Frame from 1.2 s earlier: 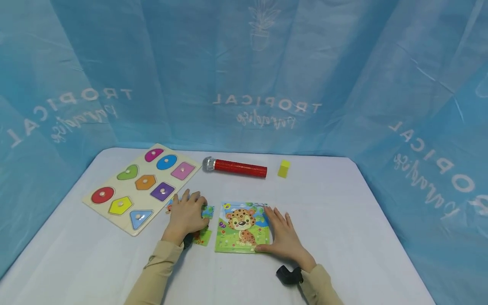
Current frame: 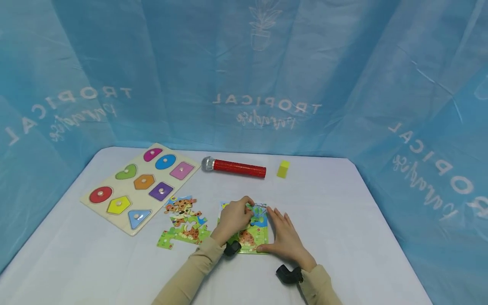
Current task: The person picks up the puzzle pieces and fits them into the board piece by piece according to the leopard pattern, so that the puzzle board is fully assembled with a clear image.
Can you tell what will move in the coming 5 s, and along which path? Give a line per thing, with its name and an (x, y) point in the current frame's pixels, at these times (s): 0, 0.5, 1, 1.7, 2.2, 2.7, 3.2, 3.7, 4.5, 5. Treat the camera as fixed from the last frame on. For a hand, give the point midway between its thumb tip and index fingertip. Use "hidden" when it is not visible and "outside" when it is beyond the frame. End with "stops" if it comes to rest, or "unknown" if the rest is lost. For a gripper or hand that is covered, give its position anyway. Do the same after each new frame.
leopard forehead puzzle piece: (186, 202) (186, 202) (186, 202) (186, 201) (187, 201) (194, 200) (236, 208) (241, 212) (244, 212) (246, 212)
left hand: (249, 208) (253, 213) (258, 209) (205, 199) (180, 200) (188, 199) (228, 205) (236, 210) (239, 212) (245, 213)

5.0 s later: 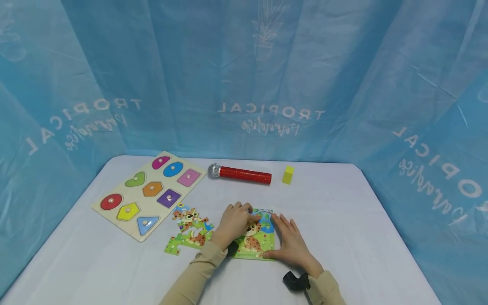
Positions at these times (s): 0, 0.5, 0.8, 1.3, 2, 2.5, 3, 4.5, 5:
sky and ear corner puzzle piece: (180, 210) (180, 210) (180, 211) (180, 211) (185, 212) (187, 210) (224, 215) (236, 217) (236, 217)
left hand: (251, 219) (241, 211) (190, 201) (175, 209) (184, 210) (184, 208) (217, 214) (237, 217) (234, 214)

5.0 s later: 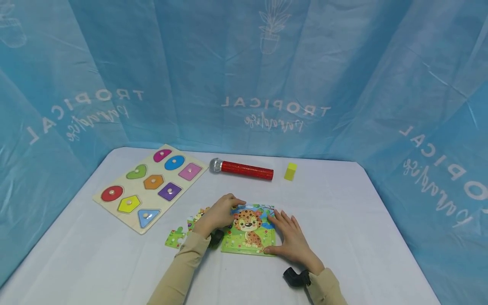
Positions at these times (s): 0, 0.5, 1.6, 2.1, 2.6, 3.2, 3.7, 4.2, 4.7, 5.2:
leopard face puzzle piece: (203, 213) (206, 212) (205, 211) (243, 221) (250, 227) stops
left hand: (235, 209) (207, 206) (201, 208) (234, 210) (241, 232) (239, 232) (243, 227) (250, 237) (223, 220) (209, 220)

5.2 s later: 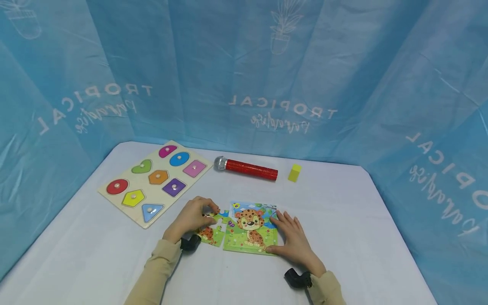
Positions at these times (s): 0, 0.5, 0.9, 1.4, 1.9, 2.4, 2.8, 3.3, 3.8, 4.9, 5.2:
pond and grass edge puzzle piece: (220, 216) (225, 214) (263, 221) (268, 228) stops
leopard cheek edge puzzle piece: (198, 219) (198, 219) (198, 219) (198, 219) (198, 219) (198, 218) (199, 217) (216, 213) (238, 222) stops
left hand: (212, 217) (217, 217) (249, 225) (257, 228) (259, 229) (214, 210) (192, 217) (209, 215) (229, 223) (198, 216) (205, 230)

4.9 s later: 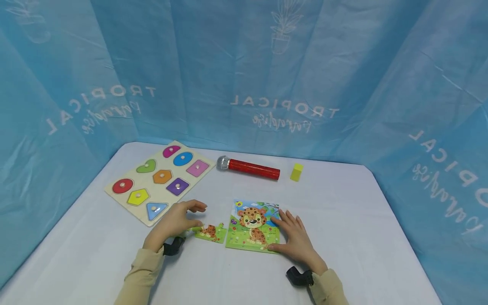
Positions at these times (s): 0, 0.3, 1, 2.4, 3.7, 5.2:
leopard back corner puzzle piece: (216, 233) (215, 232) (218, 226) (246, 226) (248, 220) (267, 240)
leopard paws edge puzzle piece: (201, 231) (201, 231) (201, 231) (201, 231) (201, 231) (228, 225)
left hand: (201, 214) (208, 228) (214, 228) (239, 218) (247, 220) (215, 220)

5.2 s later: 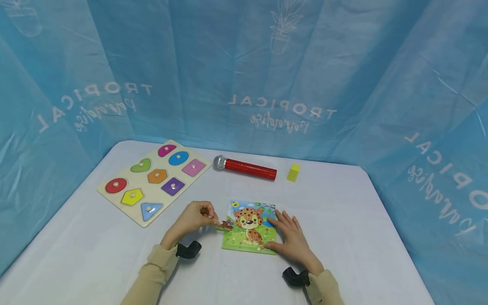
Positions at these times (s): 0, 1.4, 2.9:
leopard paws edge puzzle piece: (224, 225) (245, 237) (249, 240)
green grass corner puzzle piece: (176, 232) (176, 232) (224, 224)
left hand: (211, 220) (239, 230) (216, 214)

